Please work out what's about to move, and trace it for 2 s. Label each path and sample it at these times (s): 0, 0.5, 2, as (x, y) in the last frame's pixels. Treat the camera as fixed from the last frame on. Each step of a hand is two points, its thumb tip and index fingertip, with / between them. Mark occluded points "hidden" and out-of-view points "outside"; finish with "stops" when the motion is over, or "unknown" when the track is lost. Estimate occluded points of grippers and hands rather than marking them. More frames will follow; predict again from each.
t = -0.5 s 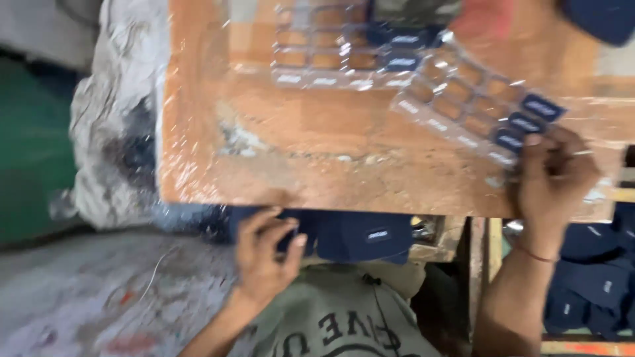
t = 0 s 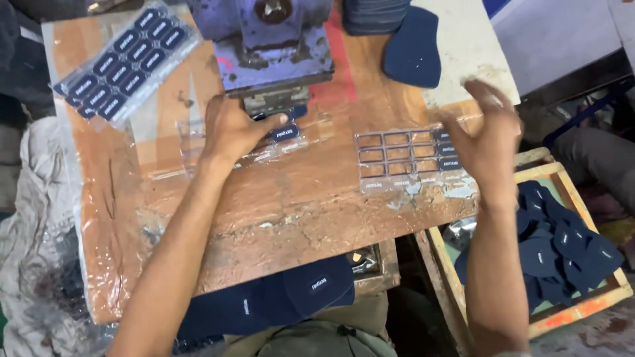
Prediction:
clear plastic sheet with navy labels: (248, 142) (157, 259) (140, 264)
clear plastic sheet with navy labels: (414, 159) (414, 159) (458, 177)
navy fabric piece: (278, 111) (158, 194) (144, 209)
navy fabric piece: (413, 48) (413, 48) (281, 124)
left hand: (284, 122)/(265, 86) (173, 228)/(145, 194) (290, 176)/(273, 142)
right hand: (441, 119)/(465, 87) (446, 125)/(443, 114) (514, 197)/(513, 194)

